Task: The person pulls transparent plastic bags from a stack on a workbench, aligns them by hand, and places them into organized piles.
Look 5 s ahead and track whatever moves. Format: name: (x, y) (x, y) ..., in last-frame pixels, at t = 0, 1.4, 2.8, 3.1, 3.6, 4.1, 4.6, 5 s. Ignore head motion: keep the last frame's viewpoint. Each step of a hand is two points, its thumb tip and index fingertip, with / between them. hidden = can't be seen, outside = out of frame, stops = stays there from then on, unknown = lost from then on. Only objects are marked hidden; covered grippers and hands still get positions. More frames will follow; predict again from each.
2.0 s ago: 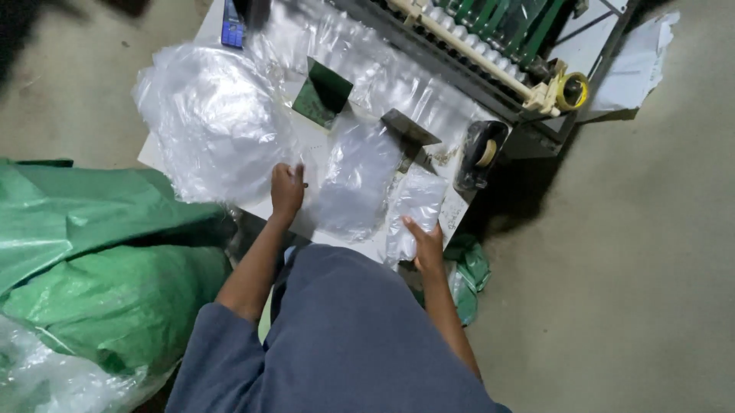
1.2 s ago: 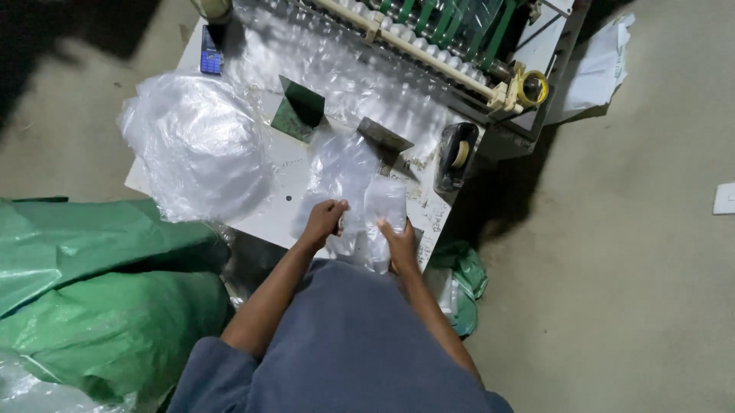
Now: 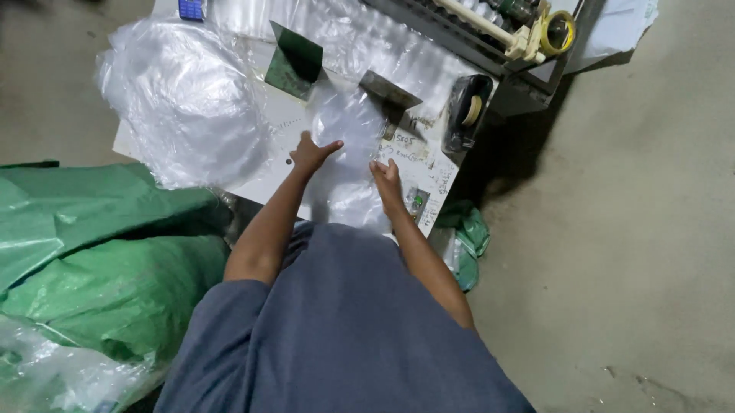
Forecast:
bundle of clear plastic bags: (348, 143) (369, 174) (355, 191) (353, 180) (352, 175) (312, 169) (343, 206) (339, 185)
single clear plastic bag: hidden hidden (209, 128) (212, 126) (216, 130) (270, 150) (310, 161) (320, 152)
left hand: (344, 143)/(306, 134) (365, 183)/(341, 182) (248, 153)/(244, 161) (258, 155)/(252, 158) (253, 154)/(246, 147) (308, 160)/(306, 165) (340, 167)/(334, 169) (331, 158)/(331, 161)
right hand: (372, 161)/(391, 160) (372, 188)/(377, 180) (358, 198)/(365, 189) (352, 189)/(363, 179) (351, 184)/(364, 175) (313, 177)/(324, 164) (332, 203)/(338, 190) (348, 176)/(349, 183)

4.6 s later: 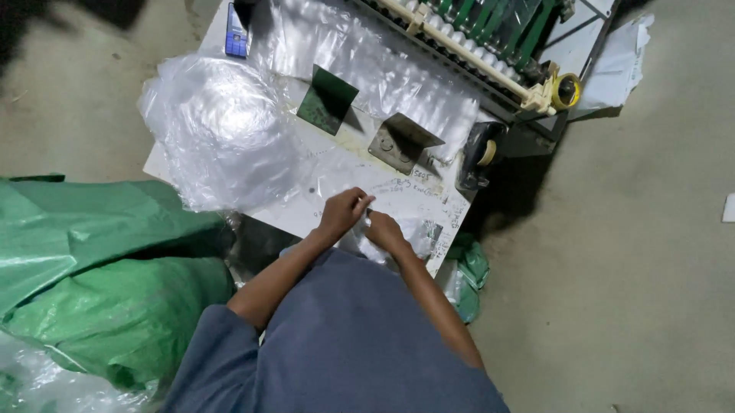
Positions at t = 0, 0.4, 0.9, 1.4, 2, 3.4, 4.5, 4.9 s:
folded bundle of clear plastic bags: (416, 239) (416, 239) (416, 239) (415, 201) hidden hidden hidden hidden
bundle of clear plastic bags: (373, 235) (373, 216) (375, 209) (379, 195) (373, 195) (418, 241) (428, 206) (435, 206)
single clear plastic bag: (342, 189) (354, 181) (368, 201) (380, 191) hidden hidden hidden hidden
left hand: (373, 197)/(365, 198) (368, 188)/(366, 191) (355, 219)/(363, 205) (353, 197)/(354, 187) (363, 198)/(365, 175) (393, 249)/(399, 241) (367, 244)/(366, 230) (347, 225)/(344, 216)
right hand: (359, 230)/(364, 219) (375, 206)/(376, 212) (410, 207)/(418, 200) (407, 231)/(415, 232) (379, 189)/(404, 186) (457, 229)/(448, 223) (439, 207)/(459, 196) (395, 234)/(392, 240)

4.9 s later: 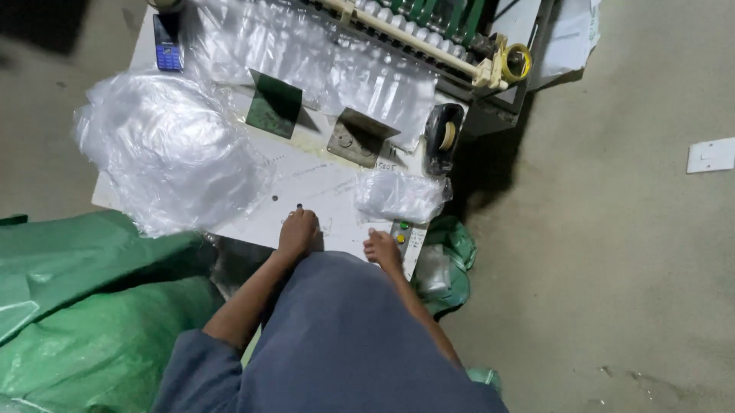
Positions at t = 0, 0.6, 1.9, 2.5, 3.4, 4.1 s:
left hand: (316, 229)/(312, 220) (324, 251)/(315, 251) (314, 227)/(309, 220) stops
right hand: (367, 230)/(366, 236) (362, 241)/(366, 255) stops

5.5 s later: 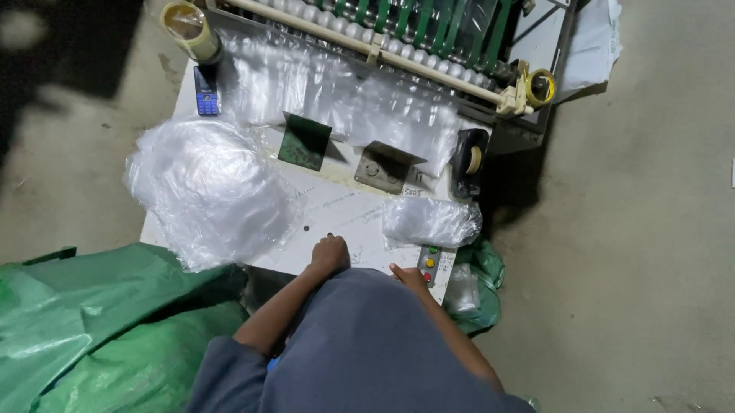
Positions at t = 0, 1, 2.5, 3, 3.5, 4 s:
stack of clear plastic bags: (287, 80) (287, 80) (290, 83) (269, 91) (354, 199) (352, 193)
stack of clear plastic bags: (408, 117) (408, 117) (403, 112) (414, 125) (485, 168) (402, 268)
left hand: (343, 259)/(338, 252) (342, 256)/(337, 250) (285, 65)/(259, 110) (293, 120)/(283, 124) (346, 180)/(321, 180) (372, 275)/(351, 273)
right hand: (389, 265)/(391, 279) (388, 266)/(390, 280) (423, 127)/(434, 151) (427, 140)/(438, 140) (470, 189)/(487, 178) (414, 266)/(417, 237)

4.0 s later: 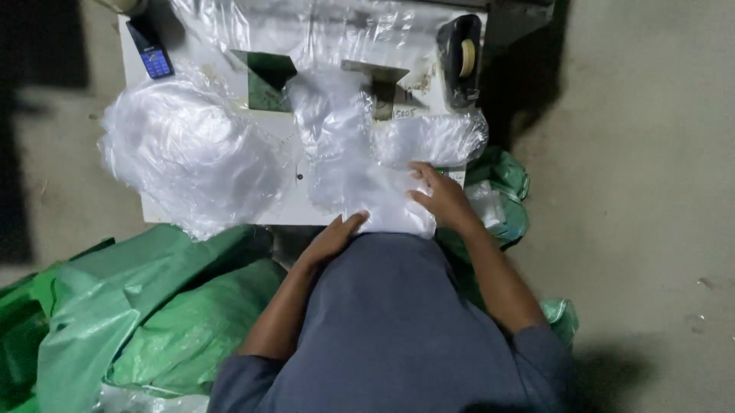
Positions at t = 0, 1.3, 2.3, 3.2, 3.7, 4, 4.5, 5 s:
stack of clear plastic bags: (390, 201) (364, 179) (438, 134) (406, 206) (398, 189) (401, 190) (349, 204) (374, 199)
single clear plastic bag: hidden hidden hidden hidden hidden (242, 155) (294, 186) (335, 176)
left hand: (365, 213)/(350, 215) (350, 158)/(352, 158) (434, 156)/(421, 130) (376, 201)/(388, 187) (288, 155)/(283, 161) (268, 166)/(271, 180) (324, 158)/(324, 162) (353, 157)/(352, 161)
right hand: (411, 195)/(410, 164) (365, 196)/(375, 167) (435, 137)/(472, 131) (418, 205)/(421, 189) (409, 194)/(434, 182) (417, 195)/(434, 180) (391, 187)/(405, 173) (386, 202)/(382, 200)

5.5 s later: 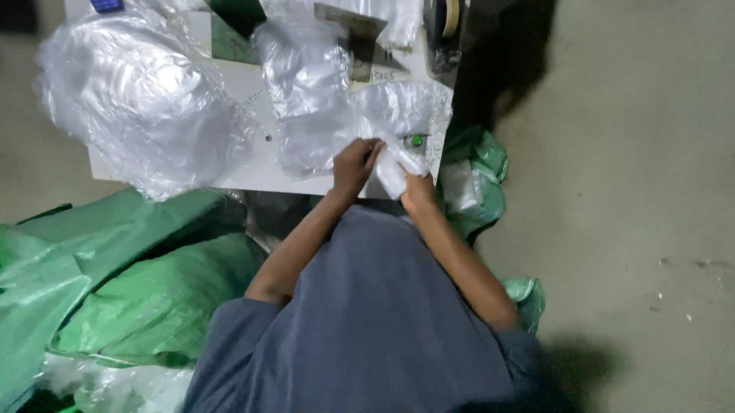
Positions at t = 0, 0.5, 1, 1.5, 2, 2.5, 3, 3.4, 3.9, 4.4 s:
stack of clear plastic bags: (396, 166) (397, 184) (386, 168) (369, 160) (373, 175) (374, 172) (363, 147) (366, 150) (365, 177) (369, 180)
single clear plastic bag: (370, 128) (360, 162) (363, 152) (359, 154) hidden hidden hidden hidden hidden hidden
left hand: (388, 150)/(383, 148) (399, 157)/(394, 157) (396, 157)/(393, 157) (362, 174)/(363, 152) (369, 171)/(360, 165) (367, 176)/(369, 162) (357, 130)/(346, 122) (357, 157)/(353, 129) (363, 167)/(357, 158) (362, 166)/(355, 159)
right hand: (398, 168)/(409, 160) (397, 168)/(398, 167) (385, 161)/(393, 172) (382, 154)/(385, 145) (386, 154)/(389, 152) (378, 172)/(389, 134) (367, 168)/(374, 142) (363, 191)/(360, 167) (368, 169)/(371, 155) (376, 165)/(381, 161)

